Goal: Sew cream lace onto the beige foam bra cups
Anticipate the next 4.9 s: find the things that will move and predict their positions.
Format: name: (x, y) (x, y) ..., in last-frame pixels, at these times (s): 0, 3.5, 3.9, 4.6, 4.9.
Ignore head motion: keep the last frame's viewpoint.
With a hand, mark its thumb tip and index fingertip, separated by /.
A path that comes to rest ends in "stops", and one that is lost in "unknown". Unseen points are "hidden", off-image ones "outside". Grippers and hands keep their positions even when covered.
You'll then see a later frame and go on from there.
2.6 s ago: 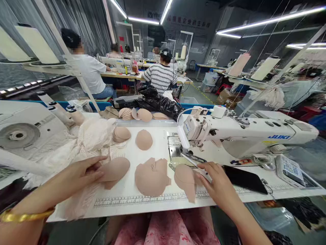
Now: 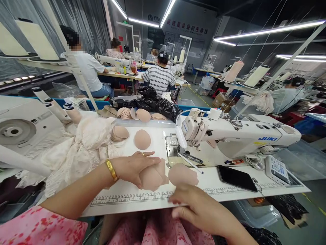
left hand: (138, 188)/(161, 162) (97, 212)/(96, 197) (129, 195)/(132, 185) (143, 174)/(150, 171) (137, 182)/(146, 163)

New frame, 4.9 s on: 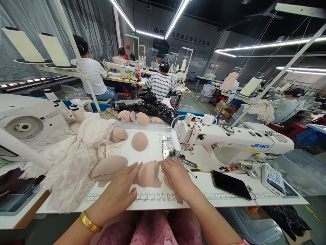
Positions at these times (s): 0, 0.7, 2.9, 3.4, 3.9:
stack of beige foam bra cups: (172, 186) (172, 186) hidden hidden (152, 189)
left hand: (133, 183)/(143, 165) (131, 174)/(136, 169) unknown
right hand: (164, 169)/(157, 166) (172, 165)/(165, 166) unknown

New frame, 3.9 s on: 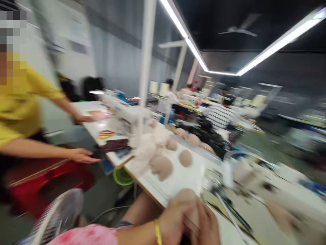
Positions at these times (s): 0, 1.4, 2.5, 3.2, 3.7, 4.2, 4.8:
stack of beige foam bra cups: (184, 203) (194, 227) (191, 211) (194, 216) (188, 206) (189, 208) (192, 206)
white marking pen with purple end: (232, 219) (220, 208) (216, 214) (214, 192) (238, 221) (230, 215) (233, 215)
left hand: (191, 196)/(193, 198) (191, 200)/(199, 202) (191, 199)/(193, 193) (189, 198)/(196, 194) (184, 196)/(188, 188) (185, 201)/(188, 191) (188, 200)/(192, 193)

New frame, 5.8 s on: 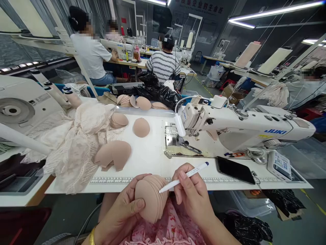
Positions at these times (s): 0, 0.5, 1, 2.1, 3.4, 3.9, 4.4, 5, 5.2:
stack of beige foam bra cups: (152, 197) (152, 197) (152, 188) (144, 184) (147, 184) (147, 184) (146, 179) (121, 131) (116, 120)
white marking pen with purple end: (184, 177) (184, 178) (171, 186) (178, 162) (176, 170) (177, 169) (181, 171) (185, 164) (176, 170)
left hand: (144, 198)/(151, 176) (146, 197)/(153, 176) (151, 195)/(146, 156) (139, 192)/(142, 163) (143, 197)/(147, 163) (143, 197)/(148, 164) (144, 187)/(149, 161) unknown
right hand: (180, 171)/(177, 182) (181, 172)/(177, 182) (160, 194)/(161, 175) (177, 155)/(172, 165) (174, 163)/(169, 175) (172, 166)/(167, 177) (178, 165)/(171, 176) (181, 161)/(174, 166) (168, 165)/(163, 162)

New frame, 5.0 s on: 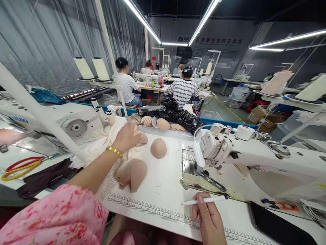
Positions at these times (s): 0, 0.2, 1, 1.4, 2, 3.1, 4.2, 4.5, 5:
stack of beige foam bra cups: (143, 147) (140, 137) stops
stack of beige foam bra cups: (132, 174) (136, 174) (143, 197) (153, 227) (120, 215) (167, 234) (162, 224) stops
white marking pen with purple end: (205, 200) (195, 206) (160, 197) (176, 206) (165, 230) (190, 227) (218, 231) (208, 222) (207, 225)
right hand: (201, 195)/(193, 199) (185, 197)/(180, 191) (151, 196)/(152, 184) (162, 205)/(165, 193) (156, 220)/(148, 211) (182, 218)/(178, 196) (209, 217)/(200, 208) (206, 211)/(199, 221) (206, 212)/(199, 224)

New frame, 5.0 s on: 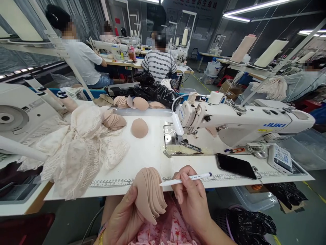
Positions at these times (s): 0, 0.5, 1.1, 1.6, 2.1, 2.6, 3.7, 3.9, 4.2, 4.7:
stack of beige foam bra cups: (149, 193) (148, 194) (148, 194) (149, 195) (150, 195) (154, 182) (143, 187) stops
white marking pen with purple end: (185, 180) (187, 180) (184, 181) (179, 186) (179, 188) (177, 177) (179, 166) (181, 165) (183, 169) (178, 173)
left hand: (137, 185)/(146, 170) (138, 184)/(146, 173) (137, 184)/(147, 173) (137, 184)/(149, 173) (139, 184)/(152, 174) (145, 190)/(136, 159) (136, 187)/(134, 165) (136, 187)/(135, 166) (135, 187)/(137, 165) (137, 187)/(139, 164)
right hand: (184, 171)/(180, 181) (183, 173)/(179, 183) (178, 176)/(173, 186) (176, 179)/(169, 187) (175, 182)/(168, 191) (157, 186)/(162, 171) (180, 158)/(177, 166) (180, 160)/(177, 168) (181, 162)/(177, 171) (177, 166)/(173, 177)

